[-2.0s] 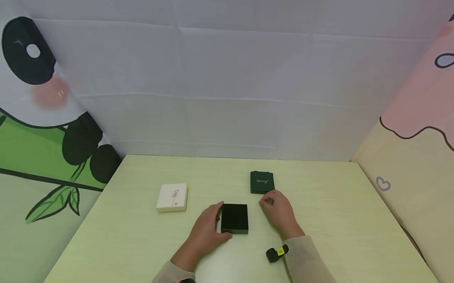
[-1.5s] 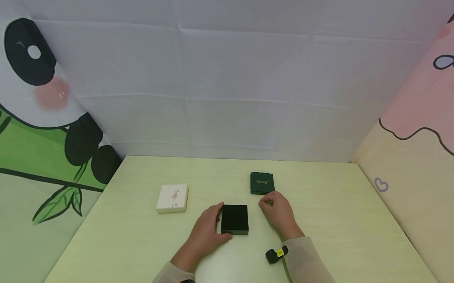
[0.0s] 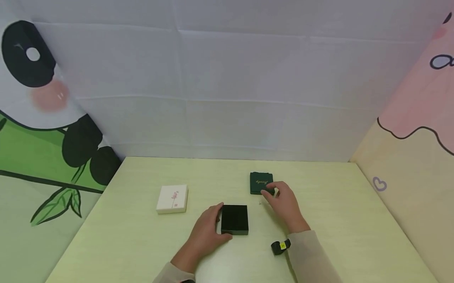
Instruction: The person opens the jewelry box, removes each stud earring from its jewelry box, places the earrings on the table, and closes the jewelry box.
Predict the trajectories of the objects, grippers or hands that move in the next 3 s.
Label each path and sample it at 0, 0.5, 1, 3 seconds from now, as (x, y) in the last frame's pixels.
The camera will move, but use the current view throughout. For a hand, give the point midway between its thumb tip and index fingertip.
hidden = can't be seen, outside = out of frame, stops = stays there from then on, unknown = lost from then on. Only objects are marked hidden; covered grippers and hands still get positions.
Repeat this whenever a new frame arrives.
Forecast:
green jewelry box lid with gold lettering: (261, 182) (261, 182) (261, 182) (261, 171)
right hand: (257, 189) (260, 182) (256, 178) (251, 173)

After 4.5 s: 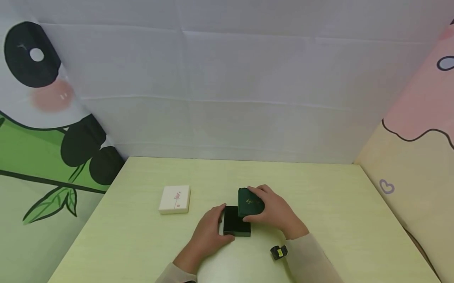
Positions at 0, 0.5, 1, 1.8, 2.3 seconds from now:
green jewelry box lid with gold lettering: (250, 202) (241, 210) (237, 215) (238, 210) (233, 217)
right hand: (239, 202) (230, 211) (227, 214) (229, 210) (224, 216)

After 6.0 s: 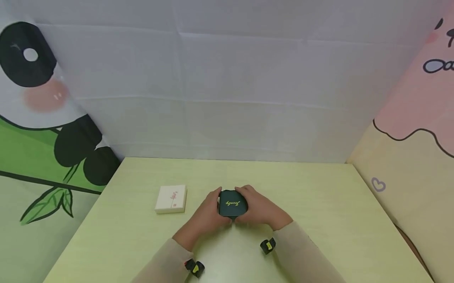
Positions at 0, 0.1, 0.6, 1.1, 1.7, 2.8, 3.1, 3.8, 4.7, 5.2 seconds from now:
green jewelry box lid with gold lettering: (233, 203) (233, 199) (235, 183) stops
white jewelry box lid with flamingo print: (171, 197) (171, 197) (171, 197) (171, 197) (171, 197) (171, 197) (171, 197) (171, 197) (179, 191) (178, 192)
white jewelry box base with black insert: (170, 211) (170, 211) (170, 211) (170, 211) (170, 211) (170, 211) (170, 211) (170, 211) (181, 203) (179, 205)
left hand: (220, 201) (220, 197) (223, 183) (222, 185) (223, 185) (210, 183) (190, 186) (160, 195) (163, 196) (165, 196)
right hand: (229, 203) (229, 198) (231, 184) (230, 185) (230, 185) (225, 182) (210, 187) (184, 197) (179, 194) (177, 195)

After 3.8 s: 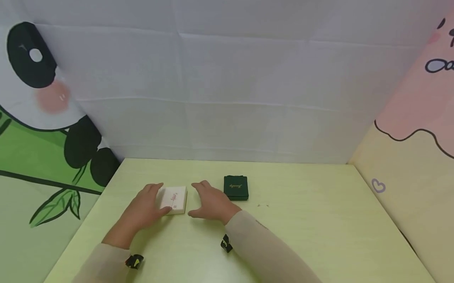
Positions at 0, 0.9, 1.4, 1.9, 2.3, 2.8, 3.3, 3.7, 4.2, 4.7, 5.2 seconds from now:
white jewelry box lid with flamingo print: (174, 199) (177, 195) (177, 196) (177, 202) (184, 204) (207, 213) (222, 217) (229, 220) (239, 215) stops
left hand: (161, 196) (164, 197) (165, 197) (167, 202) (173, 204) (195, 211) (209, 215) (218, 217) (227, 213) stops
right hand: (185, 198) (180, 195) (178, 196) (176, 201) (183, 202) (202, 210) (216, 214) (223, 217) (233, 213) stops

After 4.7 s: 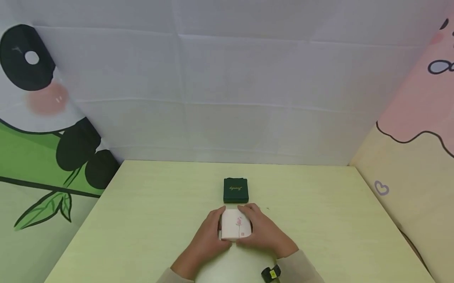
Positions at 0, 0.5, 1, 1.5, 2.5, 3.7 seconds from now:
white jewelry box lid with flamingo print: (236, 224) (236, 224) (233, 229) (228, 237) (227, 238) (220, 239)
left hand: (221, 222) (221, 222) (219, 227) (213, 234) (211, 235) (205, 237)
right hand: (230, 222) (228, 223) (224, 228) (220, 236) (218, 237) (211, 238)

